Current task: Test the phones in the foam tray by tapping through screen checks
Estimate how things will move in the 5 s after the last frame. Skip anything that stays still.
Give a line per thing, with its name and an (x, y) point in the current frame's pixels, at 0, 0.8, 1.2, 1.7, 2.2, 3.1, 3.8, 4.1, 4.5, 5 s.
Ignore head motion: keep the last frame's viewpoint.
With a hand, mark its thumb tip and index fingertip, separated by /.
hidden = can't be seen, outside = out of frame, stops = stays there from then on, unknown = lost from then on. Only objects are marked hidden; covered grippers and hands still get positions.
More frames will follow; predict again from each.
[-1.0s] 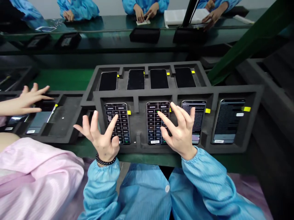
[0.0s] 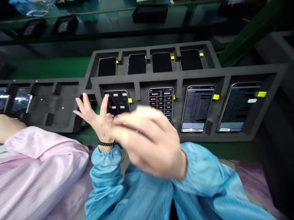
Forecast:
left hand: (111, 114)/(107, 95) (106, 132)/(105, 111) (114, 126)/(112, 107) (113, 134)/(111, 116) (119, 122)/(91, 108) (104, 131)/(79, 116) (113, 129)/(82, 109) (119, 130)/(91, 108) (94, 126)/(82, 108) (94, 118)/(93, 104)
right hand: (127, 140)/(114, 130) (127, 113)/(123, 101) (130, 120)/(124, 112) (125, 128)/(120, 120) (131, 137)/(127, 132) (131, 138)/(127, 134) (133, 137)/(129, 135) (133, 137)/(129, 135) (132, 133)/(129, 132) (116, 109)/(111, 97)

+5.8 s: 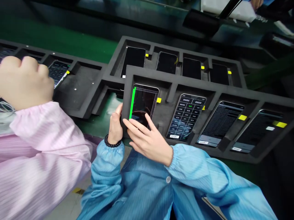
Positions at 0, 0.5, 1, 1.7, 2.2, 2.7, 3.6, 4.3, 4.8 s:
right hand: (130, 141)/(127, 132) (136, 101)/(133, 89) (137, 101)/(133, 94) (137, 100)/(133, 90) (162, 107)/(160, 101) (160, 104)/(157, 97) (149, 141)/(145, 134) (131, 142)/(126, 131) (130, 140)/(127, 130)

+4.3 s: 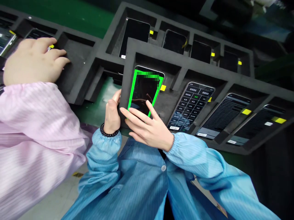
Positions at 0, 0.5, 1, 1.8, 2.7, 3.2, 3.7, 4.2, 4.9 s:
right hand: (130, 132)/(125, 120) (129, 130)/(126, 120) (131, 130)/(127, 120) (150, 132)/(144, 124) (128, 130)/(121, 120) (130, 129)/(124, 121) (130, 130)/(126, 121) (131, 128)/(127, 118) (130, 131)/(124, 121)

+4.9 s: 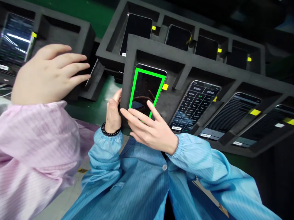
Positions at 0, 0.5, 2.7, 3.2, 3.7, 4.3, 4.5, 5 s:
left hand: (108, 99)/(129, 89) (109, 98)/(119, 80) (63, 41)/(96, 54) unknown
right hand: (131, 131)/(125, 121) (135, 131)/(127, 120) (220, 121)/(210, 110) (226, 118)/(215, 107) (240, 133)/(222, 119) (196, 130)/(191, 117) (177, 109)/(178, 91) (161, 107)/(163, 92)

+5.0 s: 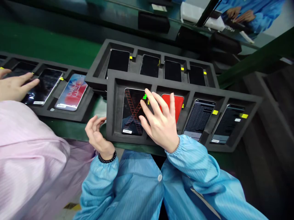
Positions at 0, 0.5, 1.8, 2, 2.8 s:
right hand: (140, 115)/(140, 103) (128, 136)/(127, 124) (134, 123)/(131, 112) (138, 133)/(135, 122) (167, 134)/(159, 125)

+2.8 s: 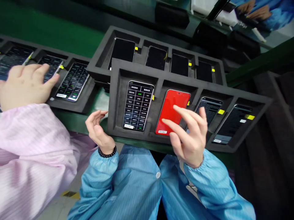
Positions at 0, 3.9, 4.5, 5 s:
left hand: (97, 125)/(100, 112) (121, 137)/(108, 119) (120, 151)/(109, 132) (120, 145)/(113, 122)
right hand: (172, 131)/(163, 122) (170, 143)/(165, 134) (172, 142)/(167, 134) (172, 142)/(168, 133)

